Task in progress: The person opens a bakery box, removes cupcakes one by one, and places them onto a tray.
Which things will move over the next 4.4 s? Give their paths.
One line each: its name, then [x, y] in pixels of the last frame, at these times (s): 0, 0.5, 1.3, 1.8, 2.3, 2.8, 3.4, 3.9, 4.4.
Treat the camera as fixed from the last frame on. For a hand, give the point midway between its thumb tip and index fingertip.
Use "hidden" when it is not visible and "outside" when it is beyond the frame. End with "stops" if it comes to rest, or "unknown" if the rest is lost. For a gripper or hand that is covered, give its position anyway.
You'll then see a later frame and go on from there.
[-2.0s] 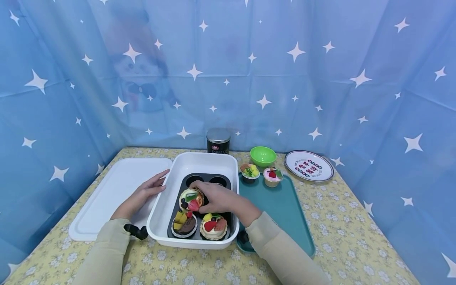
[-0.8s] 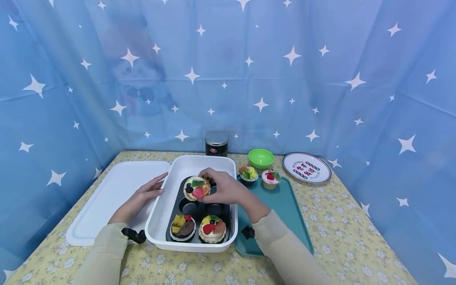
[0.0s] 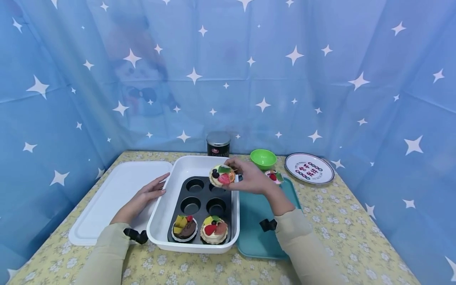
cream cupcake with blackberry, strawberry and green leaf: [222, 177] [251, 171] [253, 195] stops
right hand: [230, 177] [257, 172] [260, 192] [260, 193] [260, 193] [261, 192] [261, 191] [251, 182] [226, 210]

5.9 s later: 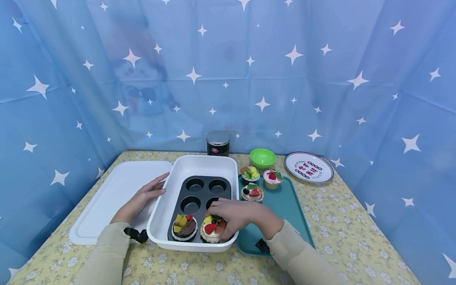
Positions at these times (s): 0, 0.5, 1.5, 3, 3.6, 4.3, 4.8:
cream cupcake with strawberry and yellow fruit: [213, 230] [213, 229] [212, 225] [238, 194] [259, 189] [279, 188] [279, 196]
right hand: [216, 230] [216, 231] [215, 226] [241, 196] [262, 191] [283, 189] [283, 195]

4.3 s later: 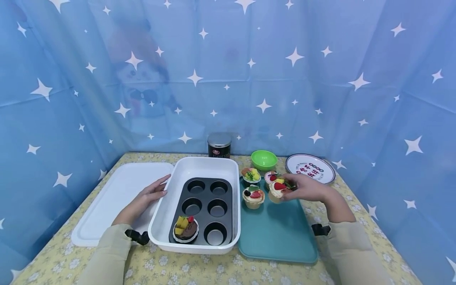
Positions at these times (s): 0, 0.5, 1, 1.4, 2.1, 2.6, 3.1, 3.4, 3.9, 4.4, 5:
cream cupcake with strawberry and yellow fruit: [280, 190] [280, 198] stops
right hand: [285, 191] [285, 196] [284, 197] [283, 196] [283, 195] [284, 193] [251, 196] [214, 213] [190, 229] stops

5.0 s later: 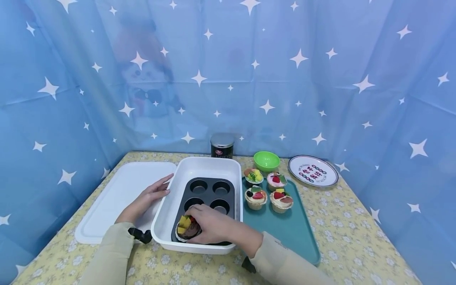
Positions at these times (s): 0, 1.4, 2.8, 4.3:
chocolate cupcake with yellow fruit: [187, 228] [187, 228] [197, 213] [266, 213]
right hand: [190, 229] [190, 231] [199, 217] [268, 213]

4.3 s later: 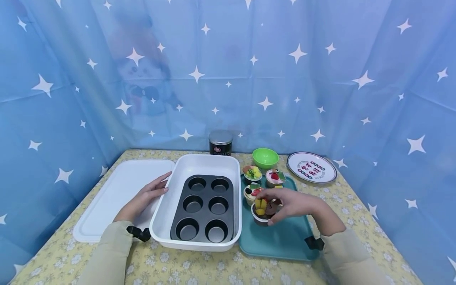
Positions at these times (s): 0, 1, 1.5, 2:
chocolate cupcake with yellow fruit: [265, 211] [259, 222] stops
right hand: [266, 210] [262, 222] [262, 223] unknown

